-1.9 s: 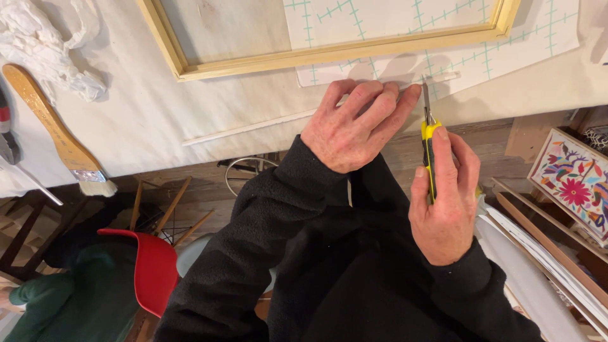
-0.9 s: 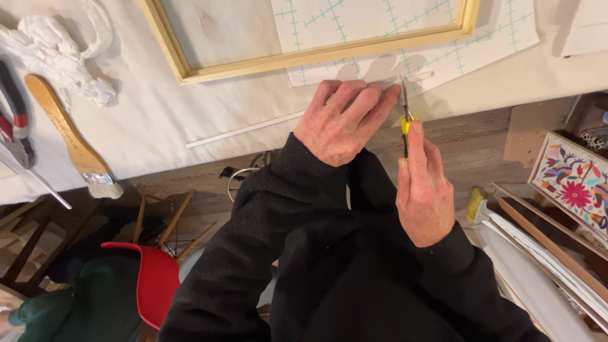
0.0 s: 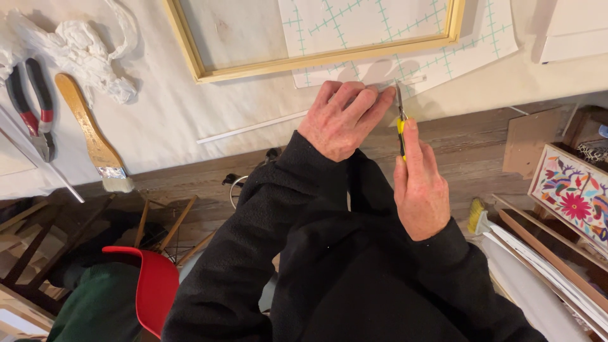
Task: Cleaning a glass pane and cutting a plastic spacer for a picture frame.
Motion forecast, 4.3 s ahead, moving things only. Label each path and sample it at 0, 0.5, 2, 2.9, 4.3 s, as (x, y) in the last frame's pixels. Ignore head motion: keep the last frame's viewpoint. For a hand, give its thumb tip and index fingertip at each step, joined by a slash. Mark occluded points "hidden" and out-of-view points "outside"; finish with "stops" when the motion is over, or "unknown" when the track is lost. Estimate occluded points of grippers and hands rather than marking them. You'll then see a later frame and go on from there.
yellow and black utility knife: (401, 131) (403, 140) (409, 142) (403, 139) (437, 119)
thin white plastic spacer strip: (305, 113) (306, 120) (310, 119) (305, 116) (307, 180)
left hand: (370, 117)/(390, 85) (371, 119)/(391, 91) (376, 120)/(396, 92) (373, 120)/(392, 91) (380, 173)/(383, 163)
right hand: (398, 160)/(413, 121) (398, 168)/(417, 130) (403, 167)/(422, 125) (399, 168)/(416, 128) (420, 131)/(439, 116)

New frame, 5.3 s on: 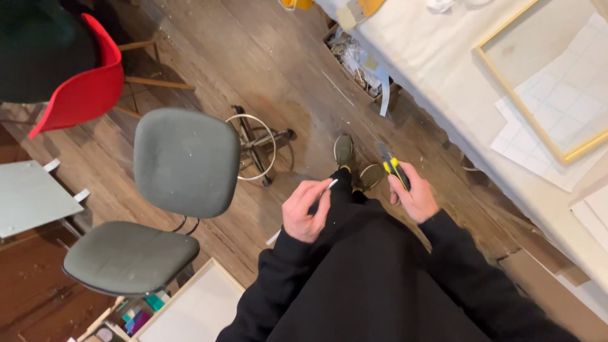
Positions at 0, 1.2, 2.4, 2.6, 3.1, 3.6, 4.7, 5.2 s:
yellow and black utility knife: (395, 169) (366, 134) (372, 125) (372, 125) (373, 122) (373, 121) (379, 118) (392, 118)
thin white plastic spacer strip: (309, 207) (320, 103) stops
left hand: (328, 191)/(329, 181) (315, 115)/(325, 91) (312, 116)/(324, 92) (311, 113)/(324, 89) (316, 117)/(325, 93) stops
right hand: (390, 180)/(391, 166) (357, 124)/(348, 88) (352, 120)/(331, 86) (352, 119)/(333, 85) (351, 117)/(332, 81) (354, 113)/(338, 79) (353, 110)/(337, 75) (361, 113)/(345, 78)

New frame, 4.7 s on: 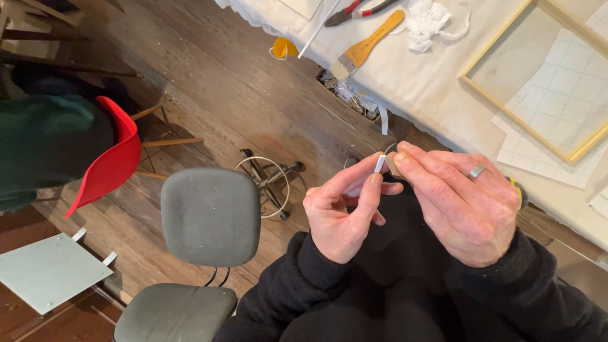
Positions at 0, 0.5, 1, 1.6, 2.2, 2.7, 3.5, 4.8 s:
yellow and black utility knife: (451, 181) (465, 180) (460, 182) (459, 181) (457, 181) (457, 181) (450, 186) (439, 192)
right hand: (416, 172)/(403, 151) (425, 174)/(411, 152) (420, 172)/(407, 151) (420, 172)/(407, 151) (421, 171)/(407, 150) (423, 172)/(410, 151) (421, 173)/(420, 162) (408, 177)/(405, 172)

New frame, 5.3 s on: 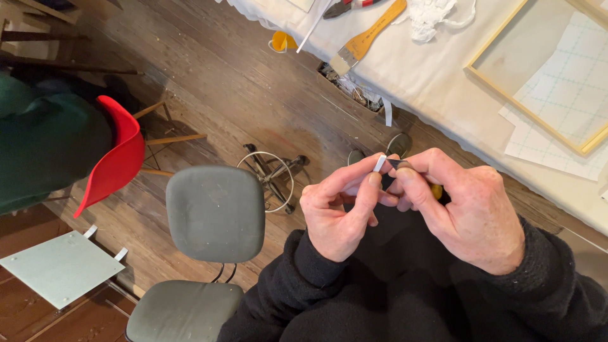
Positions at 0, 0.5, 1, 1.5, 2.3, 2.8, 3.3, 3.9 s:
yellow and black utility knife: (435, 189) (433, 190) (431, 188) (433, 188) (431, 188) (465, 188) (456, 193) (438, 205)
thin white plastic spacer strip: (379, 165) (378, 165) (379, 164) (377, 165) (377, 166) (382, 167) (384, 186) (370, 169)
left hand: (374, 179)/(381, 156) (374, 178)/(379, 157) (373, 178)/(379, 156) (372, 177)/(379, 157) (372, 177)/(378, 156) (375, 178)/(383, 158) (388, 189)/(388, 177) (378, 195)/(376, 187)
right hand: (402, 176)/(400, 169) (400, 176)/(399, 168) (397, 178)/(397, 168) (400, 177)/(399, 166) (396, 177)/(396, 166) (415, 173)/(410, 161) (408, 185)/(407, 172) (394, 195)/(397, 185)

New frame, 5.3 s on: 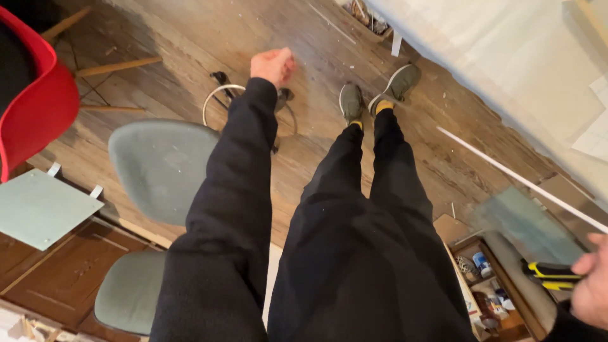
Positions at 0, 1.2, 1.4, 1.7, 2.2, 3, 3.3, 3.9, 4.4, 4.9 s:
yellow and black utility knife: (556, 275) hidden hidden (516, 254) outside outside outside outside outside outside
thin white plastic spacer strip: (523, 181) (494, 220) (489, 226) (440, 194) (583, 129) outside outside outside outside outside
left hand: (291, 54)/(292, 61) outside (336, 64)/(339, 61) (384, 165)/(390, 135) (593, 140)/outside outside outside outside outside outside

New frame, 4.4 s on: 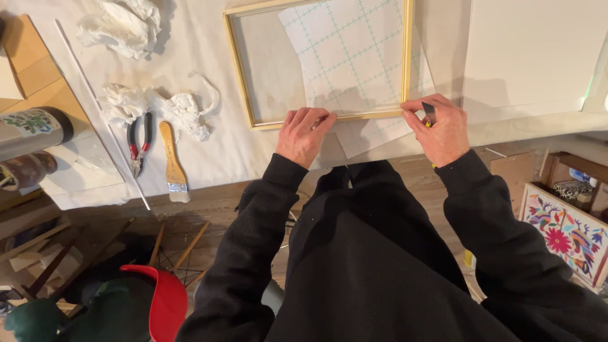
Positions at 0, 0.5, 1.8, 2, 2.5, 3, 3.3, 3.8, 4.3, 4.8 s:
left hand: (323, 126)/(332, 114) (321, 128)/(332, 116) (321, 132)/(333, 116) (321, 133)/(333, 116) (319, 132)/(329, 117) (320, 133)/(329, 117) (321, 132)/(330, 116) (263, 130)/(259, 121) (254, 130)/(253, 125) (254, 132)/(253, 123)

